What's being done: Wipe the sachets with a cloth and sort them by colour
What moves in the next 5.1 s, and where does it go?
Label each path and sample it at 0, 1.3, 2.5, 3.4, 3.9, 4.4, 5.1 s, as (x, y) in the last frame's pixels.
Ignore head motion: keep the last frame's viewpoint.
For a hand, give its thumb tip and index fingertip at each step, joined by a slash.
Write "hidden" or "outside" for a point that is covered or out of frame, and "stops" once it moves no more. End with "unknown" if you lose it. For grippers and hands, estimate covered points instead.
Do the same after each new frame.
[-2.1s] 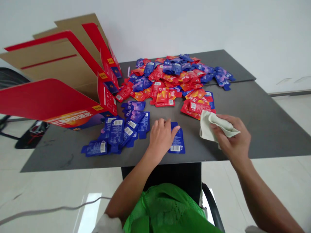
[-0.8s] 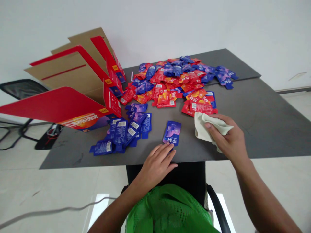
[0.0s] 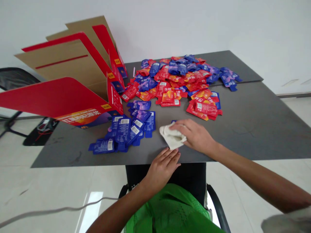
white cloth: (173, 136) (173, 138) (208, 98) (210, 98) (231, 89) (233, 88) (226, 90)
blue sachet: (174, 122) (177, 124) (177, 123) (139, 114) hidden hidden hidden
red sachet: (168, 96) (168, 96) (168, 96) (168, 96) (168, 96) (168, 94) (184, 136)
left hand: (180, 165)/(181, 155) (180, 164)/(181, 155) (174, 129)/(172, 131) (139, 113)/(140, 111) (172, 93)/(164, 91) (171, 93)/(167, 89) (185, 127)/(179, 120)
right hand: (178, 136)/(171, 128) (178, 139)/(170, 133) (207, 98)/(210, 89) (211, 97)/(213, 88) (231, 87)/(234, 80) (233, 86)/(236, 79) (226, 89)/(228, 82)

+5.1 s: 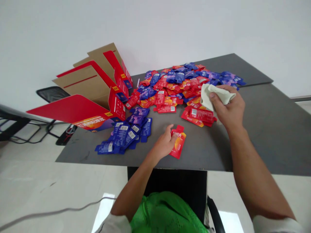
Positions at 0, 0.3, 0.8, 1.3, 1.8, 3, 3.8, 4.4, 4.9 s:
white cloth: (214, 96) (209, 99) (172, 145) (171, 140) (173, 126) (175, 122) (168, 148) (198, 125) (219, 144)
red sachet: (177, 142) (177, 141) (179, 130) (173, 152) (176, 145) (177, 144) (179, 135) (177, 137) (179, 142)
left hand: (177, 133)/(174, 126) (176, 147)/(173, 132) (179, 171)/(179, 160) (179, 171)/(179, 160) (180, 171)/(179, 160) (180, 170)/(179, 160) (179, 170)/(178, 162) (182, 149)/(177, 149) (185, 135)/(180, 128)
right hand: (212, 96)/(216, 88) (206, 99)/(210, 91) (178, 144)/(170, 138) (177, 140)/(170, 132) (177, 130)/(172, 121) (178, 126)/(174, 117) (175, 150)/(168, 142) (197, 127)/(198, 116) (217, 144)/(223, 135)

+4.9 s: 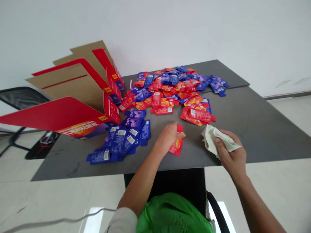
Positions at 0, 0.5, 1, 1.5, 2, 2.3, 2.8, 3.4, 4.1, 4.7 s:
white cloth: (217, 140) (217, 140) (178, 143) (181, 132) (183, 127) (176, 140) (175, 147) (174, 142) (180, 128) (180, 131)
red sachet: (178, 142) (181, 143) (177, 153) (178, 148) (179, 146) (176, 152) (179, 134) (177, 154) (179, 145) (178, 146)
left hand: (184, 135)/(179, 129) (179, 162)/(181, 156) (180, 174)/(182, 162) (180, 172)/(181, 165) stops
right hand: (215, 141)/(219, 133) (215, 140)/(220, 133) (184, 144)/(179, 134) (185, 136)/(179, 126) (186, 131)/(182, 122) (181, 143)/(175, 134) (180, 148)/(173, 140) (180, 144)/(173, 136) (185, 131)/(180, 123) (184, 134)/(179, 126)

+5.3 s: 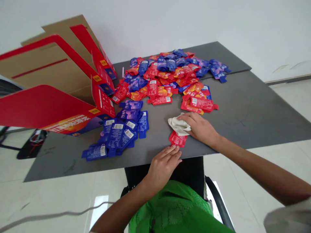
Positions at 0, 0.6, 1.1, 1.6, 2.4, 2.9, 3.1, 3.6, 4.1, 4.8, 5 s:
white cloth: (179, 126) (218, 127) (221, 127) (220, 127) (241, 164) (238, 161) (240, 161) (240, 162) (240, 160) stops
red sachet: (178, 138) (183, 130) (184, 128) (172, 132) (241, 98) (235, 97) stops
red sachet: (201, 104) (201, 104) (201, 104) (201, 104) (201, 104) (201, 104) (201, 104) (201, 104) (210, 105) (191, 137) (180, 145)
left hand: (181, 161)/(182, 153) (191, 143)/(179, 124) (187, 140)/(179, 126) (176, 127)/(171, 128) (251, 96)/(241, 94) unknown
right hand: (183, 128)/(178, 119) (217, 127)/(221, 118) (219, 127)/(224, 119) (218, 126)/(222, 120) (243, 163)/(227, 151) (239, 162)/(225, 150) (239, 162)/(227, 150) (240, 160)/(228, 150) (239, 159)/(228, 149) (237, 157)/(232, 148) (235, 156)/(232, 148)

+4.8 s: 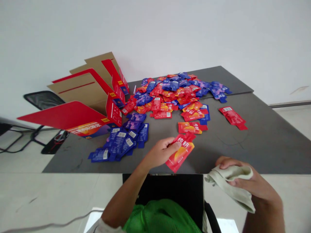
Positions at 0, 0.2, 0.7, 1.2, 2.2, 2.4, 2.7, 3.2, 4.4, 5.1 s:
white cloth: (232, 182) (232, 182) (226, 175) (171, 148) (166, 137) (167, 133) (166, 147) (161, 162) (163, 162) (206, 145)
red sachet: (180, 151) (172, 159) (167, 149) (164, 154) (167, 154) (166, 153) (166, 160) (168, 144) stops
left hand: (183, 143)/(180, 149) (173, 150)/(171, 146) (171, 162)/(171, 150) (167, 176)/(171, 169) (167, 176)/(172, 169) (167, 176)/(172, 169) (167, 176)/(172, 171) (166, 175)/(169, 175) (165, 174)/(166, 175) (177, 154)/(173, 143)
right hand: (228, 180)/(223, 170) (227, 179)/(223, 169) (220, 171)/(217, 161) (175, 149)/(171, 139) (172, 138)/(164, 131) (171, 137)/(164, 128) (170, 150)/(163, 143) (169, 162)/(159, 155) (170, 161)/(161, 155) (204, 145)/(207, 137)

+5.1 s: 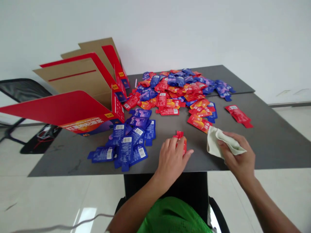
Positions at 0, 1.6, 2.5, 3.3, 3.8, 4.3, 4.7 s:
white cloth: (221, 143) (231, 168) (230, 170) (228, 167) (232, 168) (231, 165) (210, 137)
red sachet: (181, 141) (249, 112) (241, 114) stops
red sachet: (200, 123) (200, 123) (208, 126) (206, 115) (189, 144) (183, 146) (182, 145)
left hand: (192, 152)/(185, 141) (243, 101)/(239, 105) (202, 133)/(203, 121) (206, 120)/(200, 120) (186, 142)/(183, 133) (184, 160)/(183, 150) (193, 174)/(194, 164)
right hand: (219, 143)/(222, 135) (229, 165)/(222, 155) (228, 167)/(222, 159) (226, 164)/(220, 156) (231, 168)/(225, 158) (228, 162)/(224, 154) (207, 138)/(207, 127)

